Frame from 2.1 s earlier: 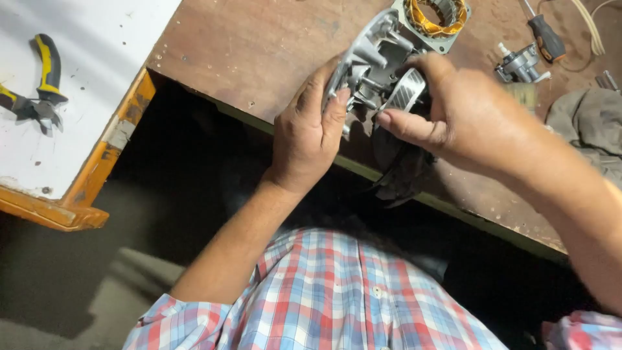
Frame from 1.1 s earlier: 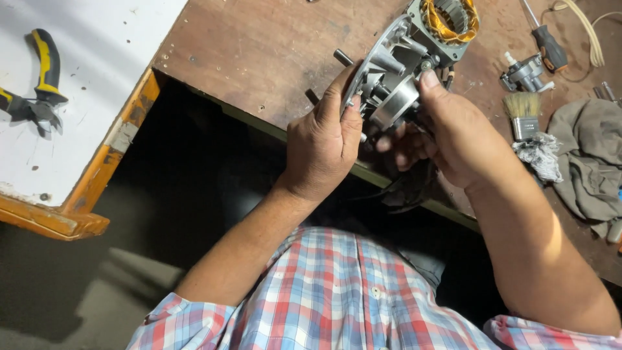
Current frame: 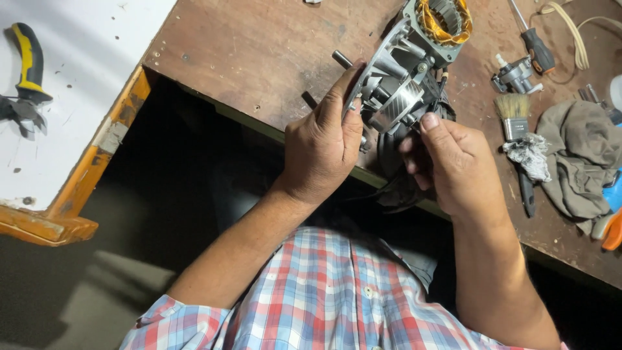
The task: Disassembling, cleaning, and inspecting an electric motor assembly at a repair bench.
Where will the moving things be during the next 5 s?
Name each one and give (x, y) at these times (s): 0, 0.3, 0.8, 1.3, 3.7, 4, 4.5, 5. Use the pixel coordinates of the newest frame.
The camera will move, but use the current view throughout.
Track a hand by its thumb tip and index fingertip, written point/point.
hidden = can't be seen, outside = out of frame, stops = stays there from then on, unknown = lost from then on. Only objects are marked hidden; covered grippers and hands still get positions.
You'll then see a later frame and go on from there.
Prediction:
round metal motor end housing: (379, 63) (381, 62) (379, 63) (372, 65) (402, 115) stops
steel rotor with shaft: (397, 106) (398, 107) (408, 114) (406, 116) (426, 149) stops
left hand: (353, 106)/(353, 68) (355, 106)/(352, 67) (354, 105)/(351, 66) (347, 105)/(346, 64) (328, 175)/(338, 139) (480, 241)/(506, 212) (511, 242)/(526, 226) (572, 254)/(589, 206)
right hand: (426, 115)/(404, 147) (417, 129)/(424, 133) (425, 138)/(435, 144) (425, 141)/(426, 150) (485, 192)/(501, 176) (550, 165)/(577, 152) outside outside

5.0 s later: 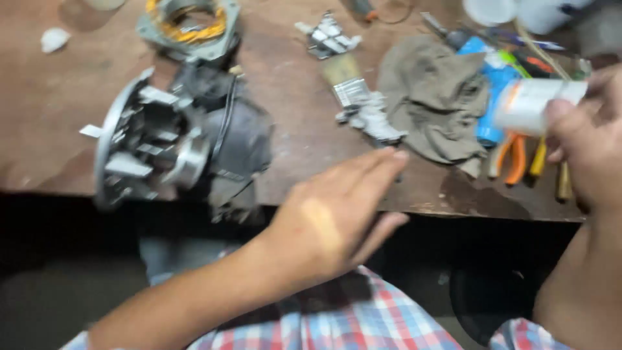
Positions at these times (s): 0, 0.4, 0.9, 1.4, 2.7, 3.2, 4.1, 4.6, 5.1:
small white plastic bottle: (533, 107) (291, 243) (220, 259) (185, 263) (178, 271) (213, 274) (233, 283) (219, 276) (210, 272)
white bottle cap: (577, 95) (306, 238) (263, 284) (239, 285) (166, 282) (205, 276) (240, 280) (203, 288) (220, 268)
left hand: (399, 218)/(396, 161) (321, 264)/(315, 230) (262, 288)/(256, 251) (227, 287)/(226, 247) (230, 279)/(213, 247) (244, 266)/(220, 255) (263, 293)/(245, 263) (258, 279)/(233, 252) (247, 280)/(228, 250)
right hand: (543, 107)/(564, 96) (310, 260)/(304, 211) (292, 297)/(261, 244) (272, 298)/(243, 252) (219, 284)/(187, 234) (235, 280)/(221, 204) (252, 264)/(253, 201) (251, 293)/(227, 219) (243, 290)/(226, 216)

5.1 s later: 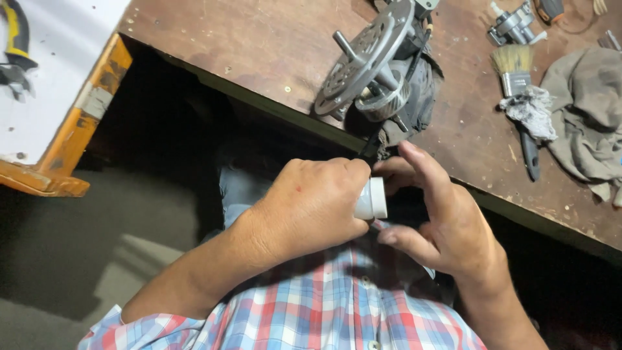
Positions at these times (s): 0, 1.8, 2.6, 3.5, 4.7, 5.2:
round metal motor end housing: (364, 60) (364, 60) (347, 38) (350, 34) (347, 32) (344, 24)
steel rotor with shaft: (385, 95) (385, 95) (374, 92) (367, 83) (369, 72) (369, 66)
small white plastic bottle: (363, 199) hidden outside stops
white bottle cap: (379, 197) hidden outside stops
left hand: (365, 223)/(355, 191) (319, 128)/(292, 63) (348, 24)/(360, 9) (338, 69)/(342, 4) (325, 67)/(334, 11) (324, 63)/(328, 7)
right hand: (381, 226)/(400, 154) (573, 126)/(612, 127) (361, 119)/(404, 72) (355, 104)/(379, 44) (354, 95)/(386, 46) (379, 83)/(405, 49)

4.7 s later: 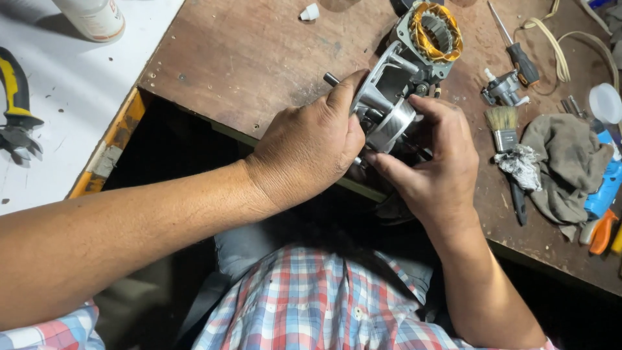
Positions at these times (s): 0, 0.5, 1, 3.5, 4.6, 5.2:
round metal motor end housing: (372, 89) (370, 82) (370, 86) (331, 89) stops
steel rotor with shaft: (391, 126) (391, 121) (388, 126) (362, 88) stops
small white plastic bottle: (95, 17) (95, 17) (95, 17) (95, 17) (373, 215) (374, 206)
white bottle cap: outside outside outside outside (396, 215) (392, 195)
left hand: (350, 121)/(363, 71) (350, 118)/(358, 67) (346, 119)/(354, 66) (104, 30)/outside (397, 246)/(374, 208) (382, 218)/(364, 188)
right hand: (378, 149)/(410, 106) (416, 150)/(437, 119) (395, 159)/(441, 105) (483, 163)/(483, 138) (398, 228)/(379, 187) (390, 205)/(387, 175)

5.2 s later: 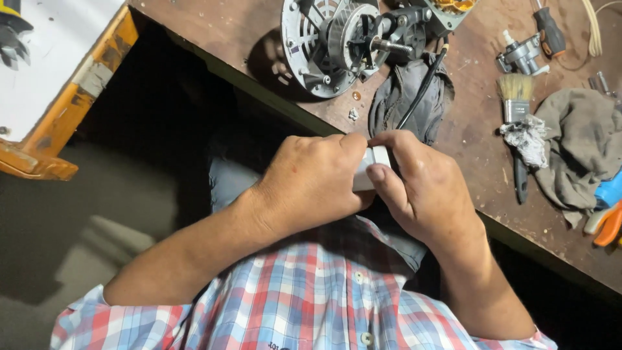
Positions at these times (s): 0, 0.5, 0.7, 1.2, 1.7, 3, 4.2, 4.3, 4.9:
small white plastic bottle: (362, 172) (351, 174) (352, 181) (349, 172) (345, 155) (339, 152) (324, 145) (323, 145) (361, 175)
white bottle cap: (381, 161) (398, 199) (385, 200) (399, 201) (428, 81) (388, 181) (434, 119) (427, 118) (378, 172)
left hand: (370, 186)/(355, 154) (356, 206)/(360, 176) (346, 203)/(355, 175) (345, 192)/(350, 166) (356, 184)/(348, 144) (355, 185)/(356, 141) (348, 181)/(340, 140) (349, 182)/(340, 138) (373, 202)/(353, 159)
right hand: (374, 168)/(380, 142) (392, 217)/(380, 174) (376, 221)/(362, 185) (390, 228)/(376, 184) (409, 103)/(391, 38) (377, 211)/(366, 159) (452, 117)/(413, 57) (443, 107)/(398, 65) (372, 202)/(403, 136)

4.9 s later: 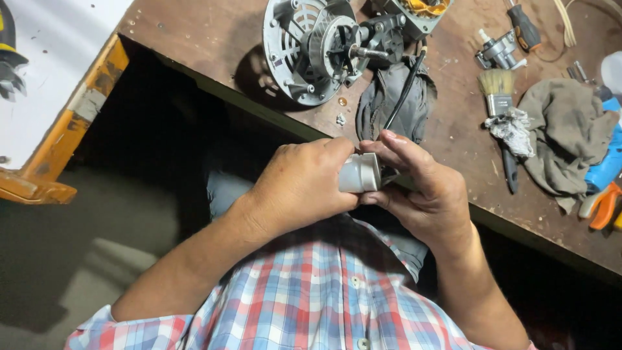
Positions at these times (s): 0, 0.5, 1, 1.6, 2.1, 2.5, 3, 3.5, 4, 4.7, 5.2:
small white plastic bottle: (352, 175) (426, 210) (566, 230) outside hidden hidden hidden outside outside hidden hidden
white bottle cap: (370, 172) (422, 201) (518, 226) hidden hidden hidden hidden hidden hidden hidden hidden
crumpled white tissue: (512, 131) (512, 131) (512, 131) (512, 131) (512, 131) (535, 111) (451, 184) (398, 207) (370, 193) (566, 22) (524, 34)
paintbrush with black handle: (500, 105) (500, 105) (500, 105) (500, 105) (500, 105) (500, 105) (500, 105) (565, 67) hidden hidden hidden
left hand: (368, 201)/(345, 161) (385, 192)/(384, 192) (440, 194)/(439, 185) (497, 249)/(510, 230) (453, 202)/(450, 187) (444, 218)/(443, 204) (443, 186)/(451, 167) (392, 205)/(396, 188) (356, 195)/(365, 169) (405, 219)/(424, 203) (475, 45)/(493, 34)
right hand: (366, 202)/(390, 135) (423, 216)/(438, 135) (516, 216)/(553, 168) outside outside (521, 127)/(524, 125) (440, 190)/(444, 190) (551, 128)/(574, 124) (573, 40)/(590, 8) (559, 14)/(563, 16) (516, 47)/(517, 20)

